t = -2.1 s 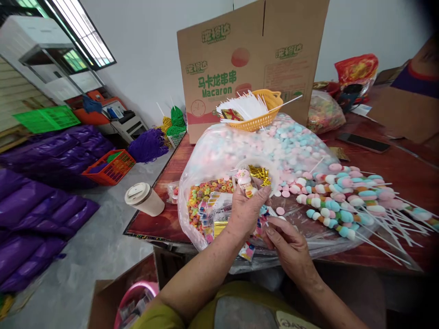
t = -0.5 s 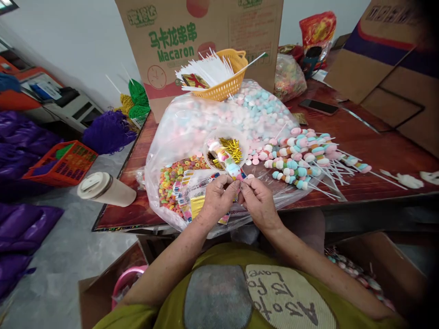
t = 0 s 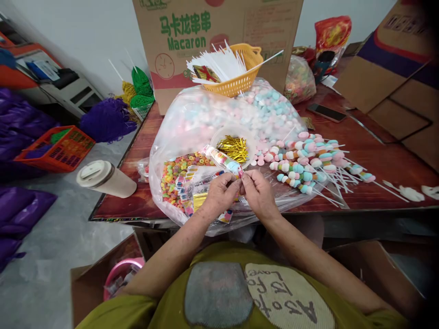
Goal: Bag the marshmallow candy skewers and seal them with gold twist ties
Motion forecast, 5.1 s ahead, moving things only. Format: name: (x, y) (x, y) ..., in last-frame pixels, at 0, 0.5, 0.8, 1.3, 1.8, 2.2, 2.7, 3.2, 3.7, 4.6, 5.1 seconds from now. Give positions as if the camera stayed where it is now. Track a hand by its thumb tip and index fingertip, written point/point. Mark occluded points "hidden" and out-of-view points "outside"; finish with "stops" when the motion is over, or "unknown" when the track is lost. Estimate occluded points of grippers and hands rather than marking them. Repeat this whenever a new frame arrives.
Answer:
marshmallow skewer in clear printed wrapper: (224, 161) (223, 159) (228, 172) (231, 191) (234, 191) (230, 208) (231, 209) (221, 212) (212, 218) (199, 196) (209, 193)
left hand: (241, 181)/(238, 192) (242, 181)/(239, 191) (240, 186)/(237, 176) (239, 180)/(242, 185) (236, 179)/(238, 190) (241, 185)/(242, 193) (239, 189)/(242, 190) (237, 193)/(239, 197) (240, 217)/(236, 216) (204, 183)/(206, 182) (205, 173)/(203, 173)

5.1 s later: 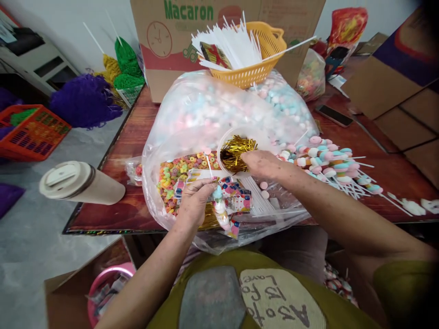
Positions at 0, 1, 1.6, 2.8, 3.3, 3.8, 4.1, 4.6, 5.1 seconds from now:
marshmallow skewer in clear printed wrapper: (221, 209) (229, 218) (235, 214) (243, 232) (240, 219) (234, 216) (231, 217) (244, 223) (242, 227)
gold twist tie: hidden (248, 164) (237, 178) (243, 197) (258, 184) (233, 187) (233, 189) (244, 197) (250, 194)
left hand: (216, 185)/(213, 183) (224, 194)/(220, 189) (235, 189)/(233, 182) (242, 201)/(239, 199) (239, 197)/(237, 192) (238, 192)/(236, 193) (241, 196)/(239, 199) (249, 202)/(245, 200) (256, 198)/(246, 195)
right hand: (251, 165)/(246, 166) (250, 165)/(249, 167) (240, 184)/(243, 183) (244, 194)/(243, 194) (259, 176)/(260, 182) (239, 191)/(232, 190) (239, 194)/(231, 176) (246, 200)/(239, 200) (251, 195)/(258, 204)

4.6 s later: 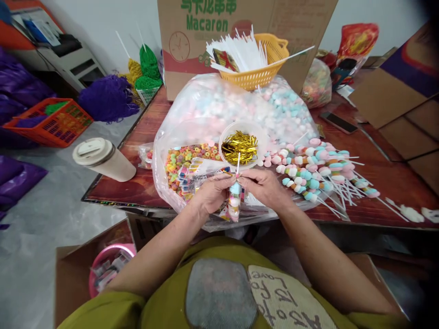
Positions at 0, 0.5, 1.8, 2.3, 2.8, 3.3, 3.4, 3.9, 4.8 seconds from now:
marshmallow skewer in clear printed wrapper: (235, 199) (232, 202) (234, 123) (216, 201) (216, 180) (230, 168) (238, 155) (240, 169) (261, 174)
gold twist tie: (236, 177) (241, 174) (248, 159) (246, 178) (241, 190) (237, 169) (236, 173) hidden hidden
left hand: (239, 179)/(237, 181) (244, 174)/(238, 175) (221, 153)/(241, 184) (243, 183)/(254, 181) (221, 144)/(245, 168) (231, 156)/(252, 190) (232, 151)/(254, 180) (236, 172)/(230, 200) (263, 205)/(254, 225)
right hand: (238, 180)/(232, 182) (242, 175)/(248, 185) (253, 172)/(248, 178) (249, 185)/(247, 189) (240, 188)/(249, 193) (241, 177)/(242, 187) (239, 180)/(243, 191) (249, 172)/(248, 180) (255, 169)/(254, 170)

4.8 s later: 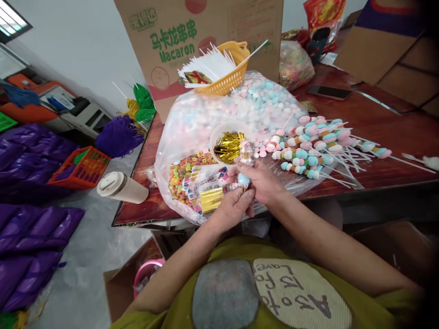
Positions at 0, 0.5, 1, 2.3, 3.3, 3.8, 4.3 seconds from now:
marshmallow skewer in clear printed wrapper: (246, 164) (379, 200) hidden hidden hidden hidden hidden
clear printed candy bag: hidden hidden (227, 188) (253, 182) (243, 163) (230, 165) (229, 174)
pastel marshmallow skewer: hidden hidden hidden hidden (318, 130) (272, 148) (267, 159)
left hand: (256, 192)/(254, 212) (246, 194)/(247, 200) (234, 197)/(231, 195) (255, 183)/(250, 190) (238, 171)/(241, 177) (221, 175)/(228, 177) (217, 183)/(223, 184)
right hand: (236, 162)/(239, 163) (354, 193)/(356, 193) (435, 260)/outside (263, 177)/(265, 187) (323, 139)/(321, 142) (304, 154)/(297, 151) (300, 165)/(292, 161)

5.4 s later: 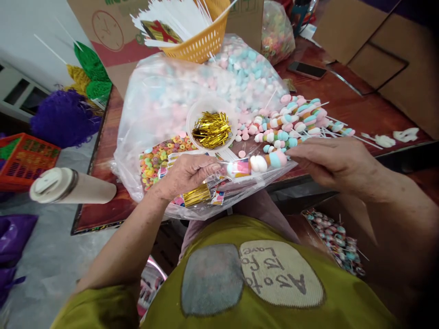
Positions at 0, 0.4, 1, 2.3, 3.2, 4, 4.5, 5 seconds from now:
clear printed candy bag: (230, 170) (234, 172) (242, 172) (219, 201) (211, 182) (195, 187) (196, 186) (201, 183)
pastel marshmallow skewer: (258, 164) (248, 169) (243, 172) (219, 201) (211, 182) (195, 187) (196, 186) (201, 183)
gold twist tie: hidden hidden hidden hidden hidden hidden (217, 134) (197, 164)
left hand: (219, 171)/(224, 171) (242, 186)/(233, 177) (259, 187)/(249, 182) (231, 186)/(228, 198) (208, 181)/(212, 184) (199, 169)/(199, 173) (201, 166)/(203, 172) (205, 166)/(208, 172)
right hand: (298, 161)/(285, 162) (282, 168)/(274, 170) (269, 168)/(266, 171) (224, 181)/(230, 188) (217, 167)/(222, 182) (222, 138)/(221, 141) (220, 133)/(219, 137) (208, 164)/(195, 156)

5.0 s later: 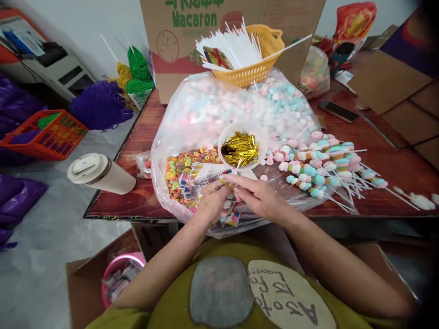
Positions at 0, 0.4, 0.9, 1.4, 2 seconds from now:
clear printed candy bag: (227, 203) (235, 210) (236, 236) (258, 186) (251, 194)
pastel marshmallow skewer: (227, 203) (235, 210) (236, 233) (258, 186) (251, 194)
gold twist tie: (228, 183) (241, 192) (246, 205) (266, 183) hidden
left hand: (234, 187)/(234, 192) (240, 194)/(238, 204) (253, 211)/(245, 207) (247, 196)/(240, 191) (209, 188)/(235, 234)
right hand: (240, 186)/(226, 174) (244, 198)/(245, 173) (247, 205)/(257, 219) (261, 194)/(261, 202) (251, 207)/(251, 218)

